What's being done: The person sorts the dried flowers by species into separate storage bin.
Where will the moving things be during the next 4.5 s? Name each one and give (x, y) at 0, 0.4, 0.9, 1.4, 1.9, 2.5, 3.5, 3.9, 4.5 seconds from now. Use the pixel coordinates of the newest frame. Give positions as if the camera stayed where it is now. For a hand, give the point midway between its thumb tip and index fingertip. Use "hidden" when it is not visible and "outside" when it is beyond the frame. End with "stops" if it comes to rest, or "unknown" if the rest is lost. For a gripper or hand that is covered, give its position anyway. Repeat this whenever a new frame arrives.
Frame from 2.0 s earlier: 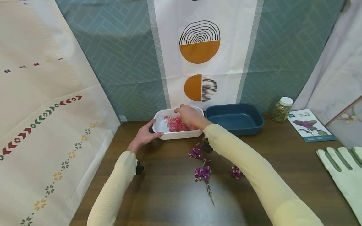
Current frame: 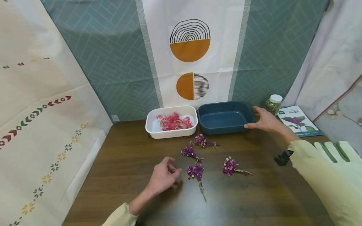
purple dried flower bunch: (196, 172) (196, 172) (196, 172) (196, 172) (198, 172) (198, 165) (210, 119) (216, 111) (216, 110)
left hand: (176, 166) (188, 177) (193, 176) (197, 175) (198, 176) (198, 169) (209, 121) (213, 112) (213, 111)

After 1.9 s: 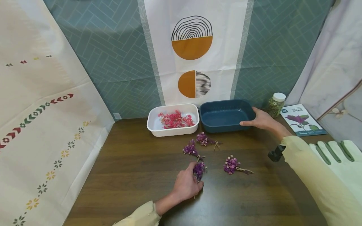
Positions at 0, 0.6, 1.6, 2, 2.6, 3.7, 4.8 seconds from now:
purple dried flower bunch: (199, 170) (200, 163) (212, 118) (218, 109) (218, 108) (214, 114) (214, 114)
left hand: (199, 174) (199, 168) (211, 120) (215, 110) (215, 110) (197, 129) (193, 147)

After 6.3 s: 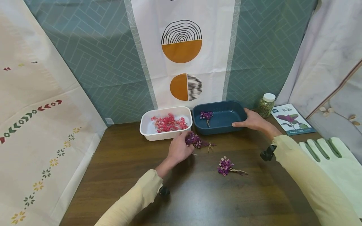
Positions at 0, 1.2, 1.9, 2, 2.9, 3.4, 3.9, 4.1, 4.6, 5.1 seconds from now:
purple dried flower bunch: (191, 139) (214, 108) (216, 118) stops
purple dried flower bunch: (226, 166) (226, 166) (226, 166) (226, 166) (226, 166) (226, 166) (227, 166) (227, 166) (226, 166) (223, 152)
left hand: (191, 139) (215, 109) (215, 114) (214, 117) (224, 161) (230, 167) (229, 168) (229, 168) (229, 167) (225, 153)

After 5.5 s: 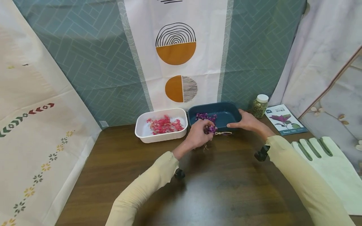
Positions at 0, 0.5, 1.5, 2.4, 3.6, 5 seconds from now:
purple dried flower bunch: (210, 129) (206, 118) (207, 124) (207, 124) (207, 124) hidden
purple dried flower bunch: (192, 144) (192, 144) (192, 144) (196, 144) (197, 144) (214, 118)
left hand: (212, 130) (205, 118) (203, 126) (200, 144) (199, 146) (213, 119)

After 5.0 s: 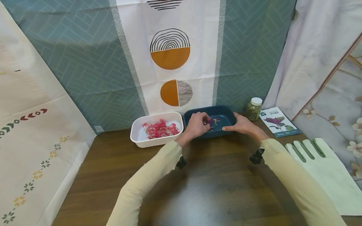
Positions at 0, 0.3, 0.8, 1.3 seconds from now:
purple dried flower bunch: (209, 122) (213, 117) (218, 116) (221, 118)
left hand: (209, 123) (212, 119) (217, 119) (219, 121)

